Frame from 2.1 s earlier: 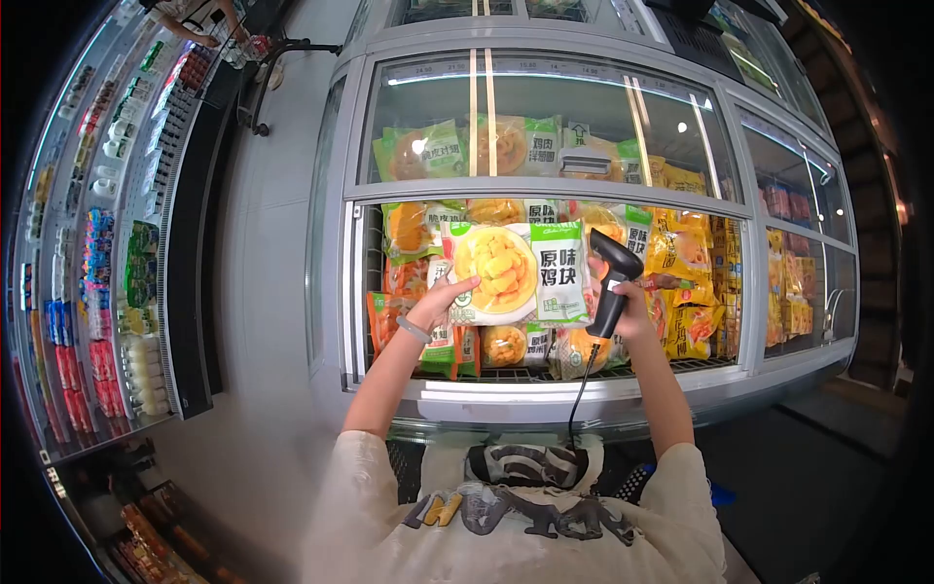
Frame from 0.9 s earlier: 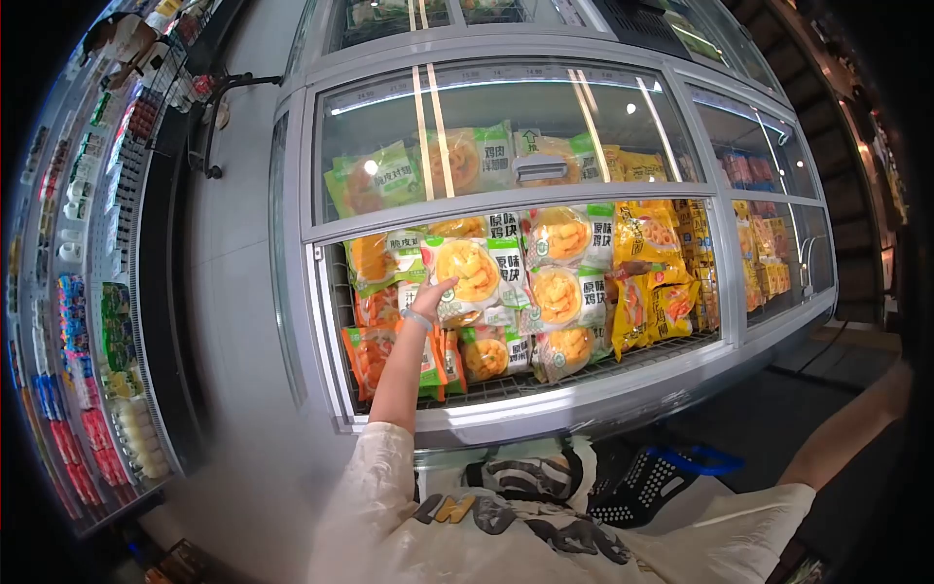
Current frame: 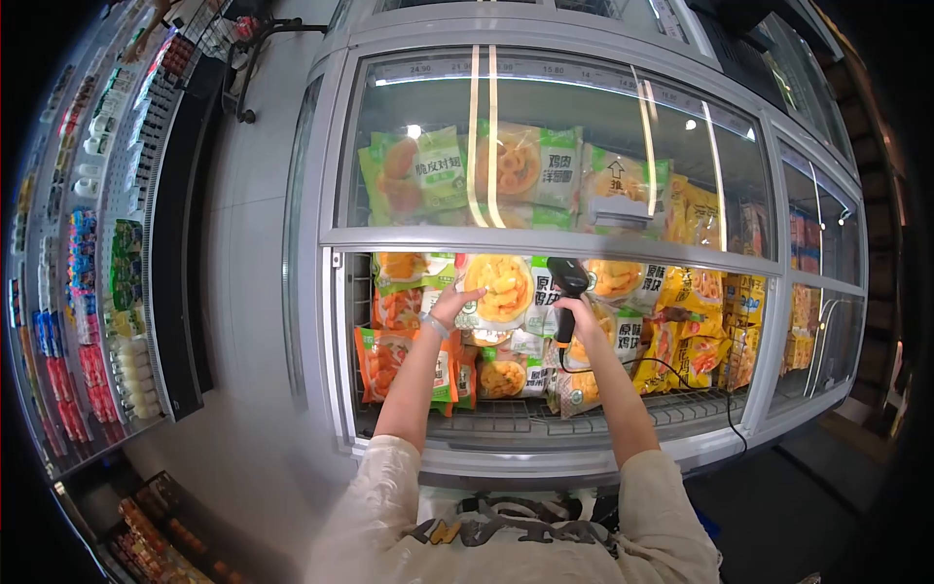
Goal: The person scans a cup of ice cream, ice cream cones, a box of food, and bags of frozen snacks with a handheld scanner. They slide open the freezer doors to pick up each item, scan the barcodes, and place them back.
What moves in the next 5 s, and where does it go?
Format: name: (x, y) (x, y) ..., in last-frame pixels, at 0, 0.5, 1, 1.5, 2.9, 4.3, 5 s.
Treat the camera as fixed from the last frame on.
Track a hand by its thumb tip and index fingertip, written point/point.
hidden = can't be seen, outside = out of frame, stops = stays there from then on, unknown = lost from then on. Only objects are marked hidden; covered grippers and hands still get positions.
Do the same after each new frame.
black handheld barcode scanner: (568, 292) (576, 253) (581, 289) (556, 326) (634, 507) (546, 547) (549, 395)
green and white chicken nugget bag: (508, 292) (520, 271) (522, 259) stops
orange chicken wing bag: (406, 365) (406, 365) (406, 365) (425, 383) (507, 467) (390, 479) (477, 373)
left hand: (486, 292)/(478, 275) (492, 255)/(478, 236) (410, 349)/(397, 334) (426, 385)/(416, 356) (471, 429)/(455, 393) (379, 414)/(402, 393) (454, 308)/(448, 330)
right hand: (559, 302)/(558, 291) (568, 268)/(570, 261) (570, 300)/(569, 282) (549, 348)/(544, 331) (588, 540)/(601, 482) (529, 575)/(523, 555) (538, 391)/(522, 386)

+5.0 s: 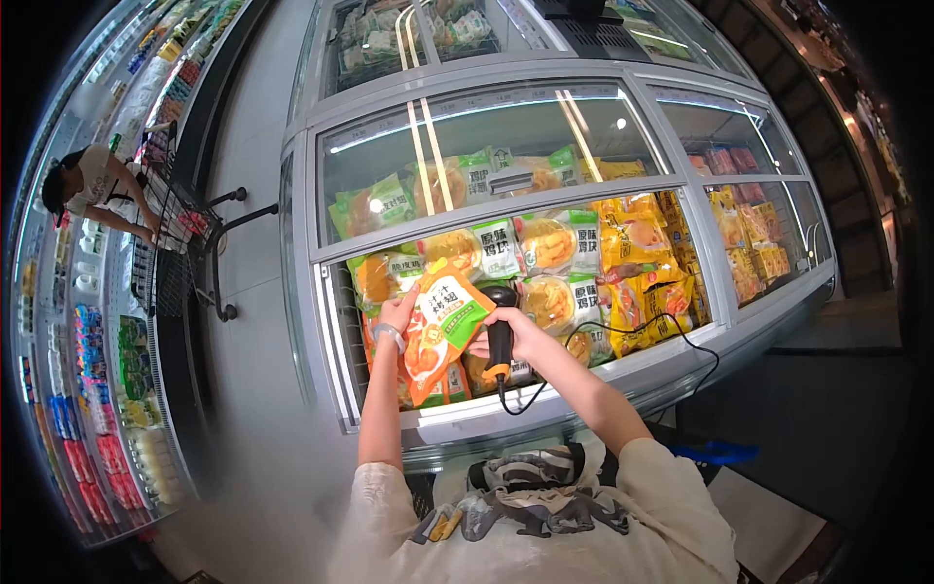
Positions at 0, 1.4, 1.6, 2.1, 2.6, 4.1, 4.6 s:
black handheld barcode scanner: (499, 324) (754, 334) (872, 437) (897, 373) (792, 242) (749, 295) (794, 310)
orange chicken wing bag: (441, 327) (426, 380) (434, 383) stops
yellow onion ring bag: (633, 232) (633, 232) (633, 232) (633, 232) (633, 232) (678, 276) (715, 310)
left hand: (414, 287)/(416, 310) (424, 340)/(415, 327) (469, 328)/(459, 312) (591, 285)/(582, 274) (609, 252)/(615, 264) (655, 320)/(643, 309) (706, 401)/(704, 389)
right hand: (487, 320)/(478, 326) (743, 349)/(744, 311) unknown

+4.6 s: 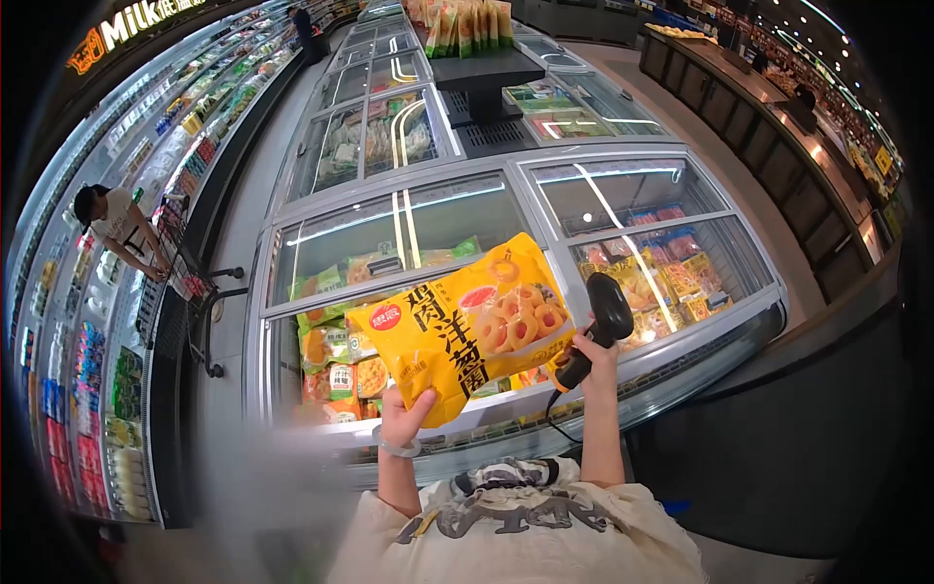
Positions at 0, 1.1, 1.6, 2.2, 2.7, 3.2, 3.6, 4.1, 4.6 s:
black handheld barcode scanner: (600, 324) (613, 292) (385, 467) (516, 424) (493, 442) (486, 437) (483, 437) (526, 379) (490, 334)
yellow onion ring bag: (464, 327) (551, 352) (463, 380) (408, 353) (426, 330) (427, 332) (432, 333) (430, 337) (411, 355)
left hand: (429, 390)/(434, 384) (505, 406)/(519, 399) (437, 420)/(472, 411) (417, 356)/(441, 337) (421, 323)/(442, 305) (425, 323)/(443, 305) (430, 323)/(447, 306) (437, 321)/(455, 305) (429, 346)/(452, 330)
right hand: (577, 338)/(588, 319) (589, 335)/(589, 298) (407, 486)/(389, 451) (499, 467)/(498, 441) (485, 490)/(482, 463) (481, 486)/(478, 461) (478, 480)/(475, 461) (496, 412)/(504, 392) (484, 366)/(483, 332)

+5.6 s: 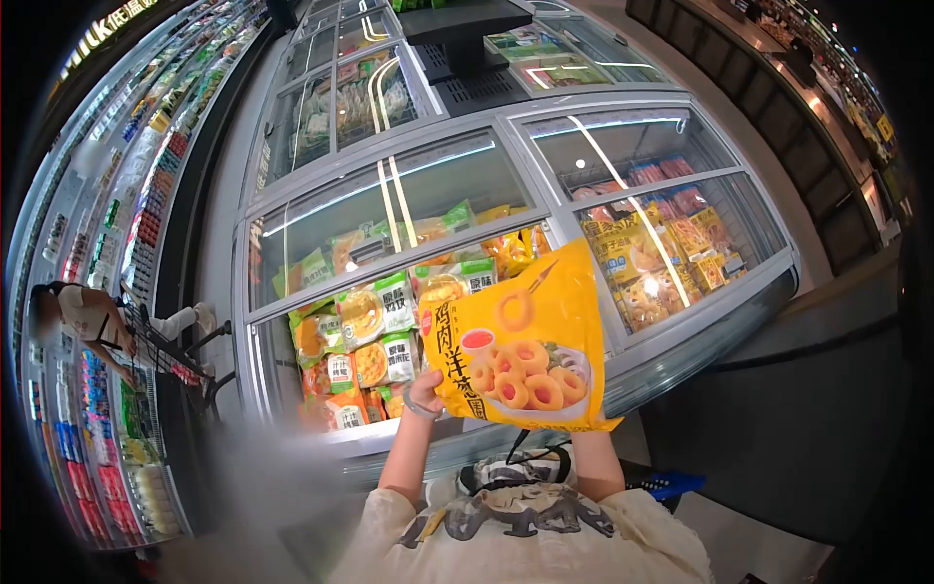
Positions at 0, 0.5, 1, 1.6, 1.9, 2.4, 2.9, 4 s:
black handheld barcode scanner: (606, 337) (638, 332) (647, 334) (644, 334) (644, 335) (646, 337) (645, 334) (551, 317)
yellow onion ring bag: (515, 343) (439, 332) (519, 262) (527, 276) (527, 276) (532, 270) (532, 270) hidden
yellow snack bag with orange food picture: hidden (545, 347) (545, 347) (545, 347) (545, 347) (544, 345) (544, 339) (477, 308)
left hand: (433, 375)/(458, 349) (415, 350)/(415, 342) (517, 280)/(512, 275) (501, 311)/(498, 311) (518, 304)/(516, 304) (518, 340)/(509, 346) (536, 350)/(530, 350) (444, 332)/(459, 320)
right hand: (551, 381)/(531, 363) (647, 349)/(632, 313) (657, 359)/(653, 320) (654, 358)/(650, 320) (652, 360)/(651, 322) (655, 363)/(655, 327) (655, 360)/(652, 323) (557, 310)/(533, 306)

